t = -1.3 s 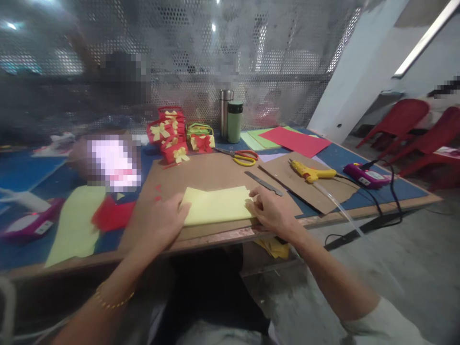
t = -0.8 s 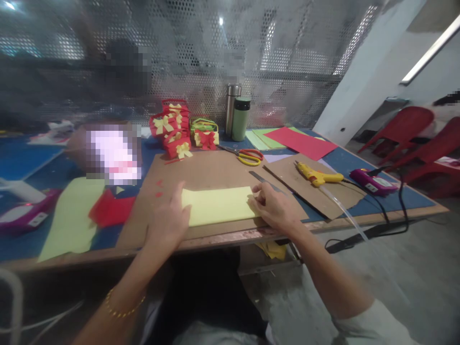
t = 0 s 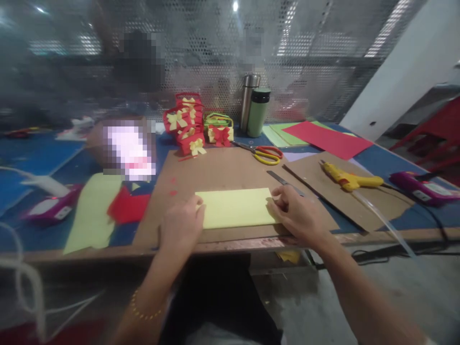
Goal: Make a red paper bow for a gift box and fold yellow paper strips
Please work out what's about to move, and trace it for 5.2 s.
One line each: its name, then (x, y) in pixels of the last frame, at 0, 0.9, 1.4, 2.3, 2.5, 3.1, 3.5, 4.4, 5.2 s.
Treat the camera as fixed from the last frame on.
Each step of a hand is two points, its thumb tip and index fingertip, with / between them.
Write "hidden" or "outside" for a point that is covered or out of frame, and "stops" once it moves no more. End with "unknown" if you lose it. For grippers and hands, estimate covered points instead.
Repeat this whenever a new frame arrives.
left hand: (197, 206)/(198, 205) (197, 207)/(200, 210) (196, 207)/(200, 207) (213, 208)/(211, 206) (222, 216)/(212, 206) (225, 217)/(218, 208) (222, 216)/(224, 203) (235, 214)/(224, 192) (235, 215)/(231, 198)
right hand: (269, 202)/(271, 198) (270, 204)/(272, 201) (271, 204)/(271, 199) (270, 202)/(267, 205) (269, 202)/(266, 204) (270, 201)/(268, 204) (269, 201)/(267, 203) (270, 200)/(265, 200) (263, 212)/(261, 215)

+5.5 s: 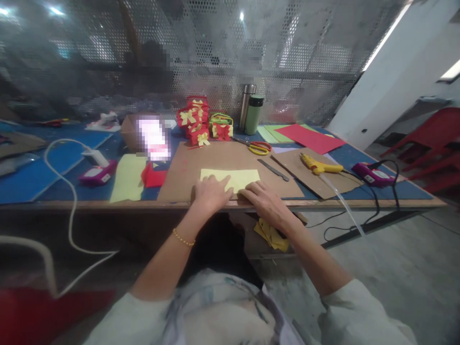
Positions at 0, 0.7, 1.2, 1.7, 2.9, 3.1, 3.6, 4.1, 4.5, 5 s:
left hand: (230, 187)/(228, 177) (230, 187)/(228, 177) (230, 187)/(228, 177) (229, 187)/(228, 176) (230, 187)/(229, 176) (230, 187)/(228, 176) (229, 187)/(228, 176) (229, 187)/(228, 184) (239, 190)/(229, 190) (236, 192)/(227, 195)
right hand: (246, 198)/(239, 198) (255, 194)/(244, 201) (263, 194)/(250, 199) (275, 194)/(263, 198) (256, 193)/(267, 198) (262, 193)/(271, 197) (255, 179)/(264, 185) (244, 190)/(250, 192) stops

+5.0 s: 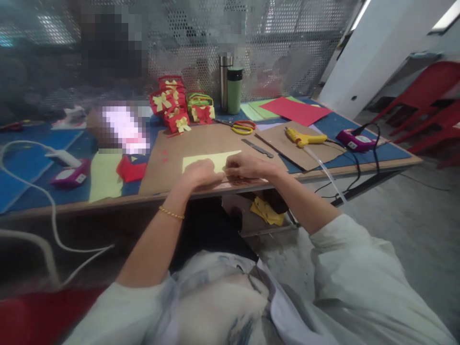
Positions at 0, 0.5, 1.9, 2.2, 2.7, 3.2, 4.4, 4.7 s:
left hand: (220, 176)/(212, 180) (206, 180)/(199, 185) (180, 183)/(171, 185) (177, 185)/(172, 187) (197, 179)/(182, 185) (178, 185)/(170, 187) (210, 183)/(215, 177) (210, 183)/(214, 178)
right hand: (229, 172)/(232, 175) (228, 172)/(231, 175) (228, 171)/(232, 173) (226, 173)/(232, 176) (224, 174)/(230, 177) (223, 173)/(231, 177) (230, 177)/(237, 177) (241, 177)/(248, 176)

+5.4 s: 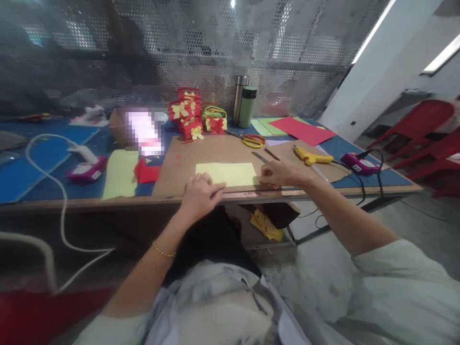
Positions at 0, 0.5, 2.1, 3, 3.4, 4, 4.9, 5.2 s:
folded yellow paper sheet: (226, 173) (224, 170) (223, 169) (225, 171) (223, 166) (223, 162) (228, 160) (227, 159)
right hand: (260, 180)/(267, 182) (237, 175)/(238, 179) (236, 178)/(236, 180) (238, 160)/(238, 162) (237, 151)/(237, 155) (245, 171)/(236, 164) (242, 171)/(246, 181) (240, 169)/(244, 175)

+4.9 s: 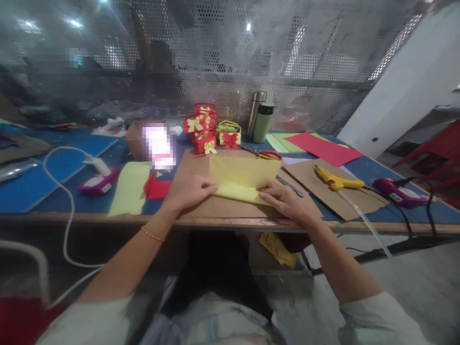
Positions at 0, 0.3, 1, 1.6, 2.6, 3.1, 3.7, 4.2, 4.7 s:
left hand: (216, 186)/(214, 192) (218, 184)/(218, 186) (216, 186)/(218, 179) (212, 189)/(214, 182) (209, 187)/(207, 184) unknown
right hand: (260, 193)/(263, 203) (256, 188)/(260, 195) (259, 192)/(259, 194) (267, 196)/(262, 193) (269, 195)/(271, 190) (270, 194)/(271, 190) (269, 193)/(269, 199) (268, 195)/(271, 204) (267, 195)/(273, 206)

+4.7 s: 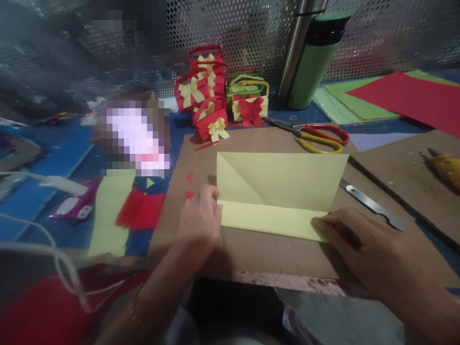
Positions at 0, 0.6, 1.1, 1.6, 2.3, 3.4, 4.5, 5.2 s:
left hand: (214, 205)/(217, 197) (213, 206)/(218, 208) (214, 206)/(220, 209) (232, 232)/(228, 211) (246, 256)/(236, 218) (238, 255)/(235, 221) (242, 253)/(245, 222) (246, 256)/(238, 221)

